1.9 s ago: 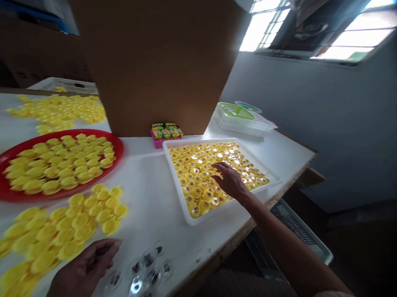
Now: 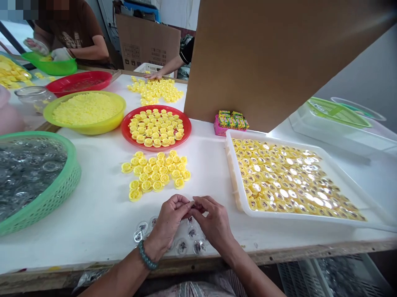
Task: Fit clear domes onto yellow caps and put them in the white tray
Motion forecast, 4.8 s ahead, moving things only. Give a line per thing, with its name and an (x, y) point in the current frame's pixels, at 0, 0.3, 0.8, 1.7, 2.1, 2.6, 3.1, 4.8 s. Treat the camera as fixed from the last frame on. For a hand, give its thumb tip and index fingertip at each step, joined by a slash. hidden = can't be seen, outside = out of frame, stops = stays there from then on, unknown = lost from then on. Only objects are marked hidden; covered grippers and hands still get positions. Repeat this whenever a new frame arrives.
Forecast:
clear printed dome: (192, 205) (195, 202) (201, 199) (200, 195) (193, 196) (191, 196) (191, 195) (297, 173)
yellow cap: (179, 182) (179, 182) (183, 185) (188, 195) (190, 196) (190, 197) (190, 196) (296, 174)
left hand: (194, 201)/(190, 203) (194, 198)/(190, 200) (185, 188)/(187, 185) (184, 192)/(188, 189) (186, 192)/(191, 192) stops
right hand: (194, 210)/(191, 200) (195, 205)/(193, 196) (201, 203)/(197, 192) (198, 200)/(199, 194) (196, 201)/(190, 193) (194, 198)/(189, 196) (195, 197)/(190, 196) (293, 177)/(296, 173)

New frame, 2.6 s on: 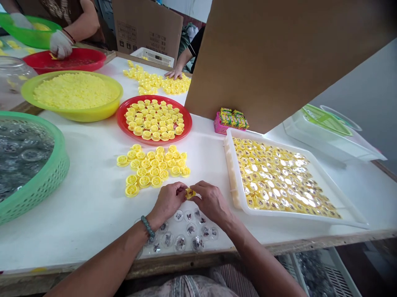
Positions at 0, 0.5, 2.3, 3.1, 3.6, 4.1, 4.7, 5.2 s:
clear printed dome: (190, 193) (190, 192) (294, 175) hidden hidden hidden hidden hidden
yellow cap: (189, 194) (189, 193) (294, 176) hidden hidden hidden hidden hidden
clear printed dome: hidden hidden hidden (191, 221) (191, 221) (191, 221) (188, 214) (190, 192)
small glue applicator: hidden hidden hidden (193, 195) (192, 206) (187, 195) (185, 195) hidden
right hand: (194, 196)/(189, 194) (195, 194)/(190, 193) (287, 178)/(290, 174) (255, 193)/(250, 186) (205, 216)/(196, 210) (195, 221)/(186, 214) (189, 222)/(187, 214) (194, 199)/(194, 196)

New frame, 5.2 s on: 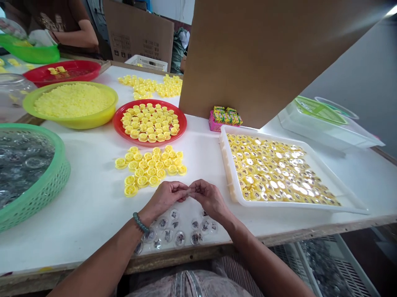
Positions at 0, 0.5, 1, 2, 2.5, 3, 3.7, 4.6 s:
yellow cap: (172, 169) (172, 169) (172, 169) (179, 185) (180, 190) (182, 192) (187, 192) (190, 192)
left hand: (191, 191)/(192, 190) (189, 183)/(188, 187) (185, 181)/(186, 182) (183, 185)/(183, 179) (176, 185)/(177, 188) (185, 196)/(190, 187) (186, 192)/(187, 192) (183, 190)/(188, 191)
right hand: (190, 194)/(190, 192) (192, 182)/(194, 181) (189, 192)/(188, 185) (198, 187)/(197, 179) (195, 193)/(193, 183) (194, 194)/(192, 186) (192, 194)/(187, 186) (192, 193)/(188, 190)

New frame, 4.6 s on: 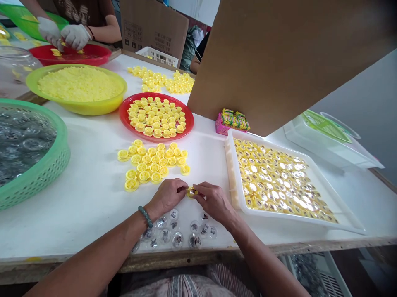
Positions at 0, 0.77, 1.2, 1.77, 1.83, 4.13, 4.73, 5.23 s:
clear printed dome: (192, 192) (192, 193) (190, 192) (189, 194) (190, 194) (271, 182) hidden hidden
yellow cap: (191, 193) (192, 193) (190, 193) (189, 196) (190, 195) (272, 183) hidden hidden
yellow cap: (185, 170) (185, 170) (185, 170) (185, 170) (185, 170) (185, 170) (185, 170) (185, 181)
left hand: (186, 190)/(190, 191) (186, 190)/(189, 193) (184, 190)/(191, 191) (195, 191)/(190, 194) (195, 191)/(190, 193) (192, 190)/(186, 186) (183, 172)/(190, 166) (177, 184)/(189, 172)
right hand: (194, 194)/(191, 191) (197, 197)/(192, 190) (194, 196)/(191, 194) (196, 197)/(191, 197) (196, 197)/(192, 197) (272, 187)/(267, 181) (199, 178)/(200, 172) (188, 187)/(186, 177)

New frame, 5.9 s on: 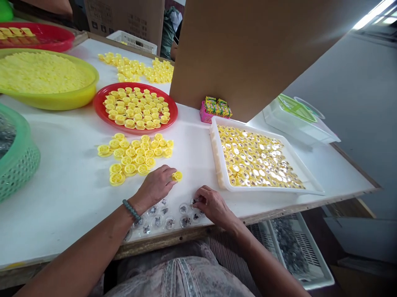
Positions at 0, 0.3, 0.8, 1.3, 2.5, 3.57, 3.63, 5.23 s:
yellow cap: (177, 176) (178, 176) (177, 176) (177, 176) (177, 173) (177, 175) (177, 174) (224, 171)
clear printed dome: (195, 201) (195, 201) (195, 196) hidden (183, 182) (189, 174) (186, 174) (219, 171)
left hand: (176, 180)/(179, 172) (176, 179)/(178, 171) (173, 178)/(176, 171) (172, 177)/(178, 171) (181, 179)/(181, 182) (173, 175)/(175, 168) (173, 175)/(176, 169) unknown
right hand: (196, 204)/(195, 201) (195, 204)/(195, 197) (201, 198)/(194, 196) (193, 199)/(187, 198) (182, 186)/(180, 173) (187, 177)/(183, 167) (185, 178)/(181, 169) (221, 176)/(221, 168)

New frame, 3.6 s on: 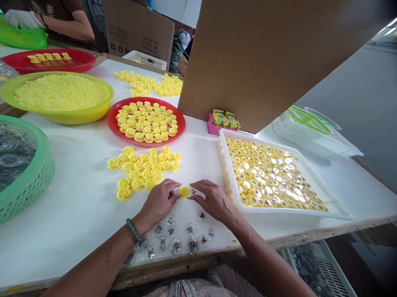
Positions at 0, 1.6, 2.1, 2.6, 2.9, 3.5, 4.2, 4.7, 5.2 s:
yellow cap: (184, 191) (235, 191) (282, 167) hidden hidden hidden hidden hidden hidden
clear printed dome: (194, 191) (233, 190) (281, 166) hidden hidden hidden hidden hidden hidden
clear printed dome: (202, 215) (202, 215) (202, 215) (202, 215) (202, 215) (187, 193) (188, 186) (189, 190) (190, 189)
small glue applicator: (176, 190) hidden hidden (188, 188) (186, 191) hidden hidden hidden hidden
right hand: (193, 196)/(188, 186) (232, 196)/(231, 188) (278, 169)/(280, 167) (287, 167)/(284, 159) (231, 218)/(221, 213) (190, 199)/(187, 189) (193, 188)/(192, 184) (196, 188)/(198, 181) (195, 188)/(194, 181)

